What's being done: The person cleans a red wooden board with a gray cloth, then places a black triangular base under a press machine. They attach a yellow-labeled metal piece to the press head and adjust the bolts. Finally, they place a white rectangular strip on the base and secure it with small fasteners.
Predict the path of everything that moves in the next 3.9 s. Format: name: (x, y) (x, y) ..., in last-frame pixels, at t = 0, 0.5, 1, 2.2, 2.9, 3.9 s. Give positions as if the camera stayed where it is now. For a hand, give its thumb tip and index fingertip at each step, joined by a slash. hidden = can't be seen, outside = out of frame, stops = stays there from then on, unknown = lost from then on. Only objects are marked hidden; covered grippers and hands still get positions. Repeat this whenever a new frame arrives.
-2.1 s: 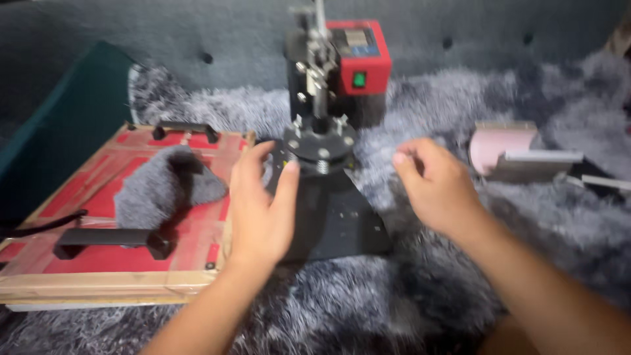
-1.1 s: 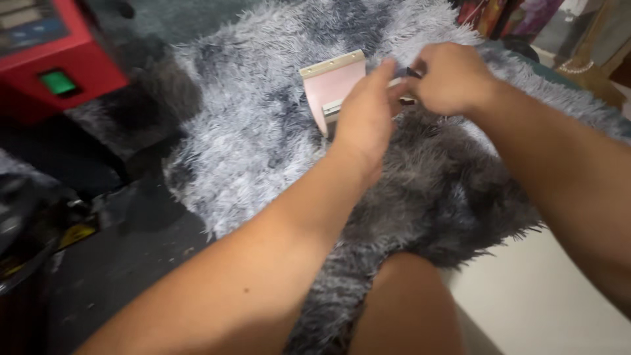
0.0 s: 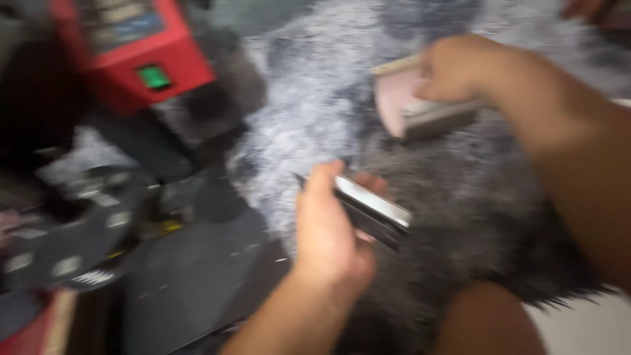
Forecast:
black bracket with silver rail: (367, 210) (337, 251) (315, 265) (188, 315) (187, 284) (175, 283)
left hand: (333, 162)/(346, 170) (312, 201)/(313, 208) (291, 219)/(294, 226) (118, 309)/(134, 299) (148, 295)/(138, 274) (149, 320)/(121, 278)
right hand: (413, 73)/(425, 78) (416, 125)/(425, 118) (398, 129)/(404, 124) (247, 285)/(249, 277) (259, 280)/(260, 273) (193, 283)/(190, 263)

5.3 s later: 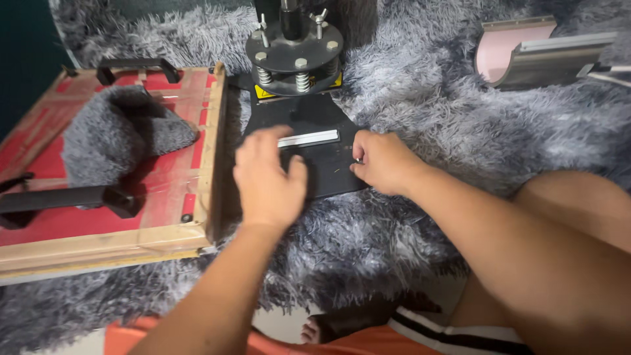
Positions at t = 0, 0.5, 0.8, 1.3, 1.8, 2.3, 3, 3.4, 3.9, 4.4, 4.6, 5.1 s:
small silver wing screw: (356, 162) (341, 155) (332, 151) (354, 138) (353, 140) (346, 144) (336, 142) stops
left hand: (297, 162)/(285, 134) (326, 156)/(331, 153) (297, 162)/(291, 152) (272, 139)/(256, 137) (285, 144)/(264, 136) (283, 145)/(263, 138) (282, 145)/(263, 139) (280, 146)/(262, 138) (276, 145)/(266, 137) (274, 145)/(266, 136) (277, 143)/(269, 130) (266, 142)/(259, 130)
right hand: (354, 168)/(360, 156) (333, 164)/(334, 158) (332, 155)/(334, 150) (349, 146)/(347, 136) (347, 143)/(340, 135) (346, 146)/(341, 136) (337, 143)/(341, 133) (339, 143)/(336, 138) stops

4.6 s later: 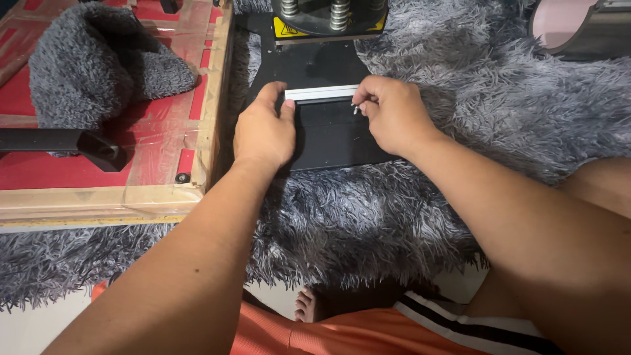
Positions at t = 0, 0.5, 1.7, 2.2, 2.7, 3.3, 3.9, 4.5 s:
black bracket with silver rail: (323, 100) (314, 98) (289, 91) stops
small silver wing screw: (356, 108) (357, 109) (356, 107) (354, 111) (339, 118) (320, 126) (327, 124) (326, 123)
left hand: (291, 101)/(282, 84) (278, 99)/(270, 84) (284, 121)/(264, 96) (350, 123)/(347, 117) (352, 130)/(347, 119) (271, 101)/(315, 107) (268, 98)/(315, 103) (284, 100)/(314, 103)
right hand: (363, 105)/(359, 101) (365, 103)/(359, 100) (359, 98)/(351, 97) (364, 107)/(345, 99) (351, 112)/(358, 107) (350, 109)/(359, 112) (351, 104)/(365, 109) (350, 105)/(365, 114)

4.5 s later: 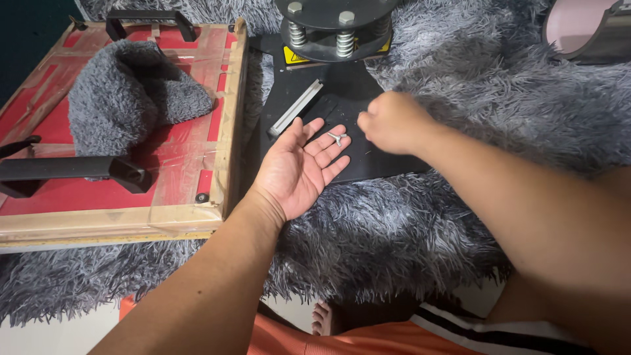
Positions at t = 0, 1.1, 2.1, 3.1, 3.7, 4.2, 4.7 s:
black bracket with silver rail: (298, 109) (298, 109) (303, 97) (333, 113) stops
small silver wing screw: (336, 138) (335, 140) hidden hidden hidden hidden (278, 137)
left hand: (295, 118)/(324, 119) (283, 116)/(320, 118) (289, 119)/(277, 111) (327, 124)/(320, 108) (270, 115)/(280, 116) (278, 139)/(273, 128) (279, 138)/(275, 134)
right hand: (359, 119)/(374, 127) (363, 115)/(373, 110) (369, 129)/(374, 124) (372, 126)/(370, 125) (370, 113)/(368, 82) (362, 113)/(350, 99) (359, 114)/(348, 98)

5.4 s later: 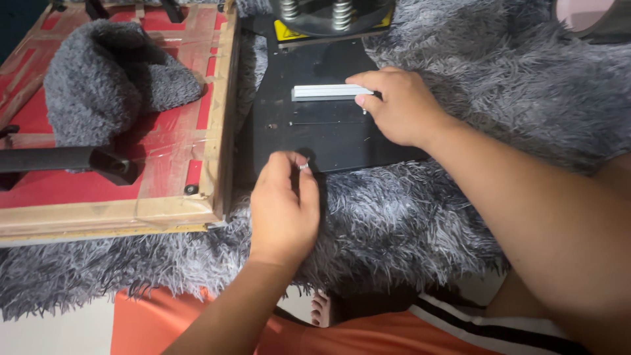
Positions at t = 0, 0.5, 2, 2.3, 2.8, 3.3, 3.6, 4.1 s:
small silver wing screw: (305, 166) (285, 126) (292, 104) (300, 118) (296, 115) (292, 113) (291, 117) hidden
left hand: (302, 168)/(298, 163) (284, 125)/(279, 123) (290, 110)/(284, 99) (285, 115)/(276, 96) (291, 107)/(281, 114) (285, 111)/(283, 113) (281, 107)/(278, 114) (285, 110)/(284, 109)

